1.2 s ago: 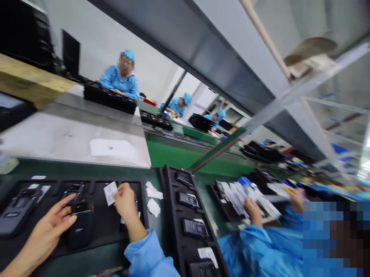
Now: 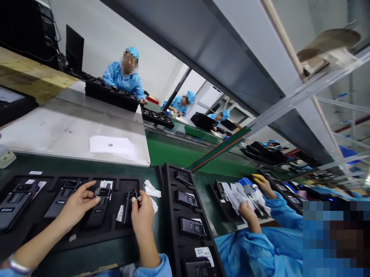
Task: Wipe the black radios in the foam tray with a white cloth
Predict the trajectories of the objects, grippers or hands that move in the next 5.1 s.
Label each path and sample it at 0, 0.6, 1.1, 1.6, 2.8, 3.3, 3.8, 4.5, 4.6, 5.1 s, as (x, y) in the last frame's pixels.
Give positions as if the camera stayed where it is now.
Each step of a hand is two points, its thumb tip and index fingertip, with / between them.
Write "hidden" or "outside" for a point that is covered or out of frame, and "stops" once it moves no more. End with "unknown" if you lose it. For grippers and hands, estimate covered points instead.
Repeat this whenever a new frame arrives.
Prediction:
black handheld radio: (14, 205) (14, 205) (14, 205) (14, 205) (14, 205) (14, 205) (14, 206) (14, 207) (19, 212) (36, 218)
black handheld radio: (61, 199) (61, 199) (61, 199) (61, 199) (61, 199) (61, 199) (61, 199) (61, 198) (64, 203) (57, 212)
black handheld radio: (130, 208) (129, 203) (115, 207) (104, 213) (101, 214) (129, 195) (116, 203) stops
white barcode label: (120, 213) hidden hidden (123, 218) (125, 191) hidden hidden hidden hidden hidden
left hand: (99, 197)/(94, 183) (110, 214)/(111, 198) (120, 225)/(122, 208) (103, 220)/(109, 209) (101, 220)/(107, 210) (128, 207)/(128, 199) (26, 212)/(19, 194) (24, 207)/(24, 192) (28, 209)/(32, 194) (41, 209)/(60, 197)
right hand: (135, 199)/(138, 191) (122, 209)/(131, 187) (116, 210)/(130, 187) (131, 220)/(127, 213) (131, 190)/(135, 178) unknown

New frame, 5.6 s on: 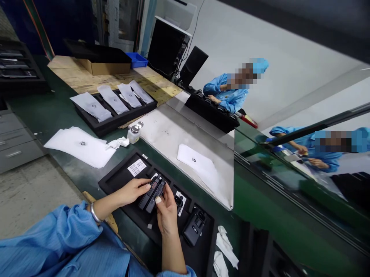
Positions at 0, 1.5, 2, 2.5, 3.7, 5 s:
black handheld radio: (148, 192) (144, 188) (147, 194) (142, 183) (140, 168) (140, 168)
black handheld radio: (156, 196) (161, 196) (161, 202) (163, 195) (162, 181) (162, 181)
black handheld radio: (177, 204) (177, 204) (177, 204) (177, 204) (177, 204) (174, 213)
black handheld radio: (195, 226) (195, 226) (195, 226) (195, 226) (200, 223) (183, 216)
left hand: (153, 186)/(157, 182) (144, 172)/(148, 184) (149, 176)/(157, 194) (148, 168)/(150, 171) (172, 192)/(175, 172) (181, 206)/(179, 197)
right hand: (158, 196)/(165, 181) (168, 194)/(165, 185) (169, 202)/(167, 190) (166, 195)/(173, 183) (196, 222)/(207, 218) (187, 216)/(187, 205)

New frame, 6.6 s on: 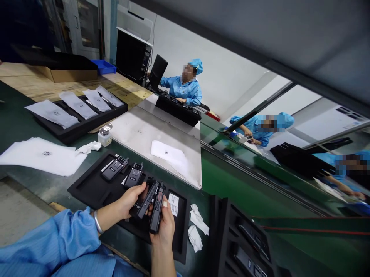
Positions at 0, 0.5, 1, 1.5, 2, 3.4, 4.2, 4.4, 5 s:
black handheld radio: (146, 199) (147, 193) (147, 186) (154, 184) (157, 187) (150, 183) stops
black handheld radio: (157, 209) (167, 207) (175, 204) (181, 202) (171, 197) stops
white wiping cloth: (195, 239) (195, 239) (195, 239) (195, 239) (195, 239) (181, 213) (124, 182) (114, 150) (102, 133)
left hand: (148, 182)/(153, 194) (146, 181)/(148, 185) (151, 177)/(151, 178) (155, 189)/(156, 174) (160, 190)/(161, 173) (165, 202)/(164, 207) (110, 188)/(118, 185) (101, 186)/(109, 183) (103, 189)/(109, 187)

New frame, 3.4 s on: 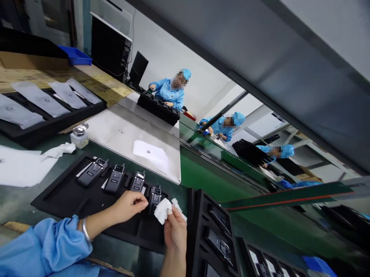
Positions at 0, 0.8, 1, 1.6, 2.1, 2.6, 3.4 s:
black handheld radio: (91, 172) (91, 172) (91, 172) (91, 172) (91, 172) (99, 169) (71, 197)
white wiping cloth: (163, 210) (97, 189) (85, 153) (72, 134) (75, 131) (112, 165) (81, 174)
left hand: (147, 202)/(146, 207) (88, 196)/(98, 191) (76, 195)/(86, 190) (79, 198)/(87, 195) (78, 196)/(87, 192) (95, 180)/(97, 156) (70, 206)/(75, 180)
right hand: (173, 207)/(169, 204) (107, 185)/(106, 179) (97, 157)/(95, 152) (83, 137)/(78, 137) (87, 134)/(82, 134) (122, 167)/(117, 164) (97, 179)/(82, 178)

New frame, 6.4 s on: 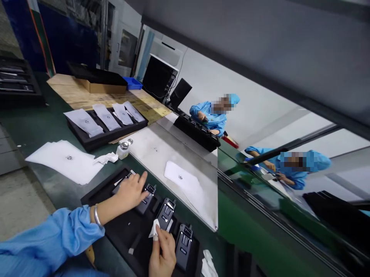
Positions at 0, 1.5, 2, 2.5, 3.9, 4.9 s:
black handheld radio: (146, 199) (132, 218) (135, 212) (152, 194) (145, 198) (145, 198)
black handheld radio: (165, 215) (165, 215) (165, 215) (165, 215) (160, 240) (171, 220)
white wiping cloth: (155, 229) (152, 209) (151, 206) (184, 240) (168, 236) (203, 256)
left hand: (147, 191)/(146, 172) (132, 227)/(139, 194) (133, 224)/(140, 194) (155, 197)/(157, 175) (156, 248)/(166, 214) (185, 223)/(188, 198)
right hand: (159, 238)/(158, 226) (157, 213)/(146, 205) (158, 213)/(147, 207) (186, 249)/(187, 238) (177, 243)/(165, 234) (205, 262)/(207, 252)

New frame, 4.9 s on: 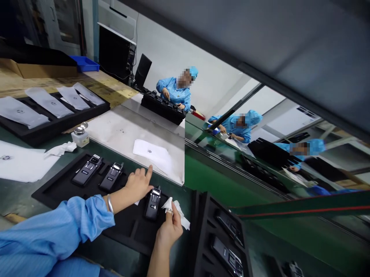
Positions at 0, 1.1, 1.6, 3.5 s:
black handheld radio: (153, 204) (150, 217) (148, 220) (148, 201)
white wiping cloth: (168, 205) (162, 208) (166, 213) (122, 203)
left hand: (151, 186)/(152, 165) (147, 228)/(156, 196) (146, 228)/(155, 197) (104, 203)/(108, 205)
right hand: (169, 208)/(172, 202) (166, 213)/(156, 208) (167, 215)/(157, 210) (119, 207)/(119, 200)

